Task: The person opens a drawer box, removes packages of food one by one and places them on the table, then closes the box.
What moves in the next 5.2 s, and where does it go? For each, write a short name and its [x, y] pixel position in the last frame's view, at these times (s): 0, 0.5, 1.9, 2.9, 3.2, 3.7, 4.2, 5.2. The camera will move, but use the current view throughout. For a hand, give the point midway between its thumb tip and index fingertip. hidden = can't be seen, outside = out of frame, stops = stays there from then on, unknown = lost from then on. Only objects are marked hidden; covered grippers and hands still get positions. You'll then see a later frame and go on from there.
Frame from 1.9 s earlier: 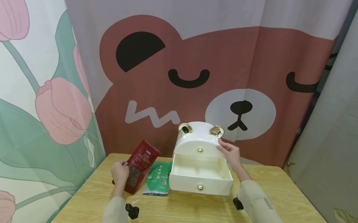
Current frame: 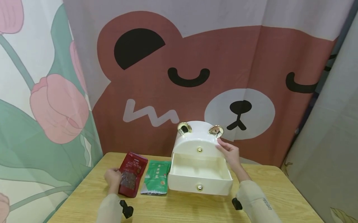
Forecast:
left hand: [118, 171] [117, 174] [120, 177] [125, 171] [128, 169] [134, 166] [140, 162] [148, 159]

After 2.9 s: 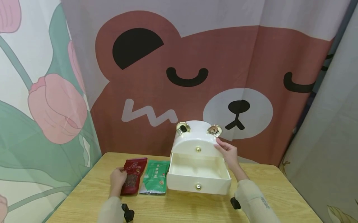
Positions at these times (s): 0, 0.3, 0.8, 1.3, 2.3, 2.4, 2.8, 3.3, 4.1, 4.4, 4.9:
left hand: [124, 171] [127, 169] [133, 165] [138, 162] [147, 159] [148, 159] [147, 159] [147, 159] [151, 158] [153, 159] [157, 160]

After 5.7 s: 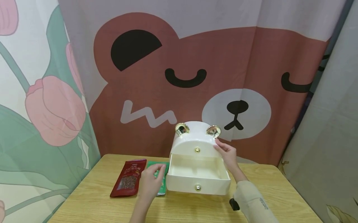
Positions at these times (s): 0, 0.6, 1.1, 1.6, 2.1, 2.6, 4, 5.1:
left hand: [167, 166] [173, 171] [182, 177] [188, 179] [192, 179] [196, 181] [201, 187] [202, 187]

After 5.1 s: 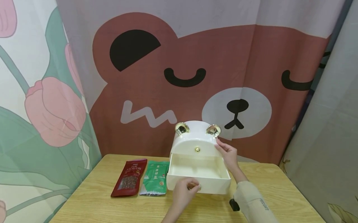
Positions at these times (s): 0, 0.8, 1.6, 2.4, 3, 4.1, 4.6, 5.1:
white middle drawer with gold knob: [198, 175] [199, 174] [199, 174] [198, 173] [198, 171] [198, 169] stops
left hand: [202, 187] [201, 185] [200, 185] [200, 183] [200, 179] [199, 175] [199, 173] [199, 171]

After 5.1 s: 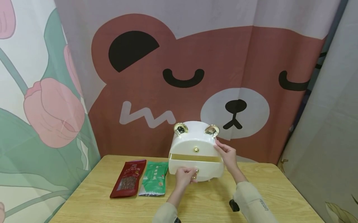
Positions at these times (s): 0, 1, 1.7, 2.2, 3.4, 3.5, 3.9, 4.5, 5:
left hand: [198, 171] [198, 167] [197, 165] [197, 164] [197, 163] [197, 163] [197, 163] [195, 163] [194, 166]

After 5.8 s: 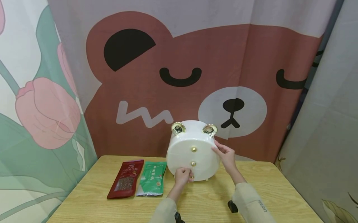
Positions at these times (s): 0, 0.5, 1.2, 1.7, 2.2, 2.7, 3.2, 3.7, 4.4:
left hand: [193, 172] [192, 174] [191, 177] [194, 177] [194, 176] [195, 177] [195, 176] [195, 178] [195, 179]
right hand: [216, 145] [216, 145] [216, 145] [216, 145] [213, 144] [205, 141] stops

